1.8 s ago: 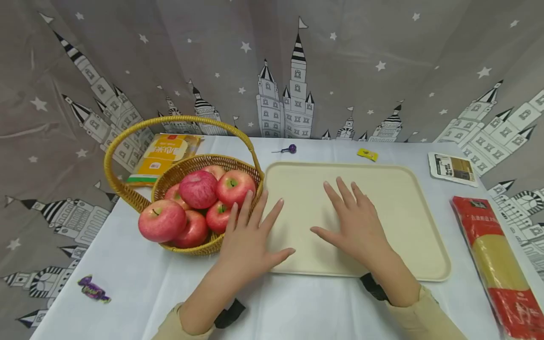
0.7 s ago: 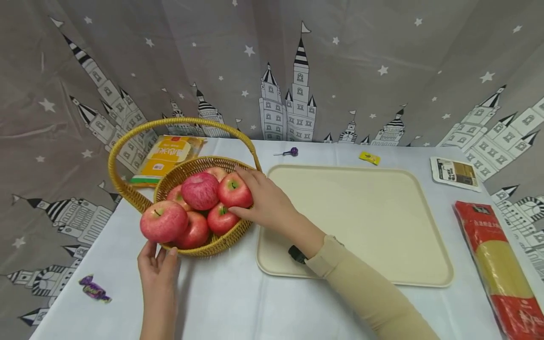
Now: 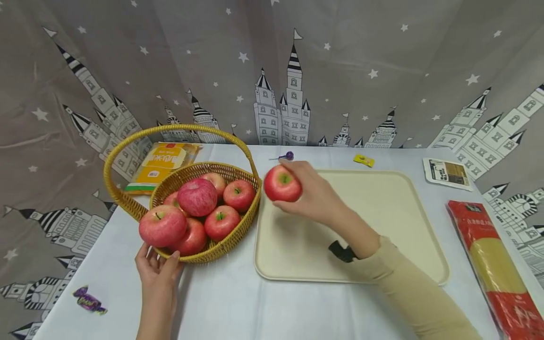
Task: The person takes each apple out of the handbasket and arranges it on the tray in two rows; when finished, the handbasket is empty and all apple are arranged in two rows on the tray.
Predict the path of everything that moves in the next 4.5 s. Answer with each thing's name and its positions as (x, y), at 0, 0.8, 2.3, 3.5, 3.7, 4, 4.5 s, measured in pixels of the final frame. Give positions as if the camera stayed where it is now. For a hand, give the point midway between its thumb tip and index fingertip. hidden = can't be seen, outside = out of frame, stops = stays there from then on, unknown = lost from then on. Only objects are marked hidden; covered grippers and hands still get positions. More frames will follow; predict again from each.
red apple: (282, 184) (397, 184) stops
mottled pink-red apple: (197, 197) (197, 197) (249, 183) (359, 181) stops
right hand: (268, 181) (380, 170) (237, 179) (314, 166) (253, 186) (174, 219) (152, 222)

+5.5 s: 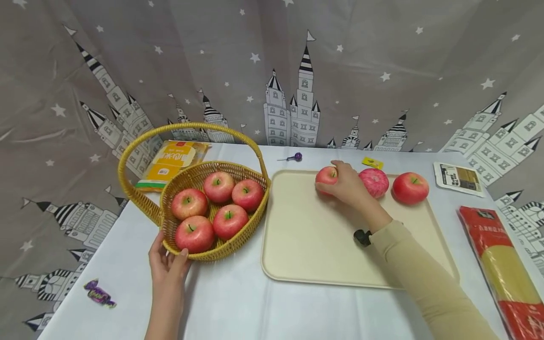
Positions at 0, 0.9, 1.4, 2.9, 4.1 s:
red apple: (230, 222) (224, 223) (233, 203) (283, 180) (283, 180)
red apple: (195, 234) (195, 234) (195, 234) (195, 234) (415, 219)
right hand: (313, 172) (210, 222) (219, 200) (200, 221) (401, 214)

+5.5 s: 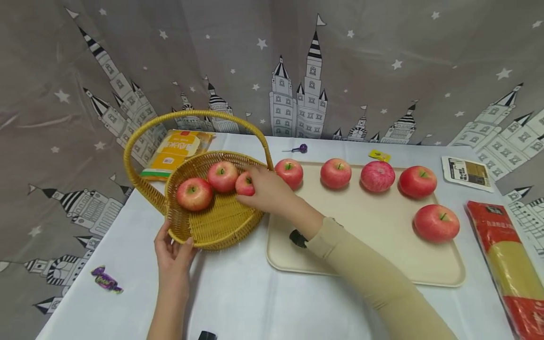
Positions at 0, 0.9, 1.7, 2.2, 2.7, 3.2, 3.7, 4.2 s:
red apple: (247, 185) (269, 190) (382, 211) stops
red apple: (223, 177) (223, 177) (223, 177) (223, 177) (219, 173) (224, 177) (324, 202) (335, 208)
right hand: (231, 182) (256, 186) (370, 190) (266, 185) (210, 171) (216, 176) (311, 200) (323, 202)

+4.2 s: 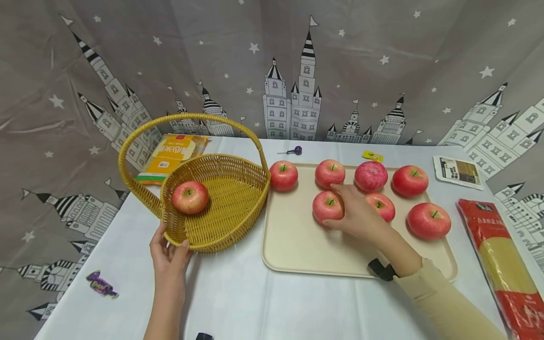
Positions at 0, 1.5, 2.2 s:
red apple: (190, 197) (188, 197) (288, 202)
right hand: (316, 202) (179, 197) (272, 202)

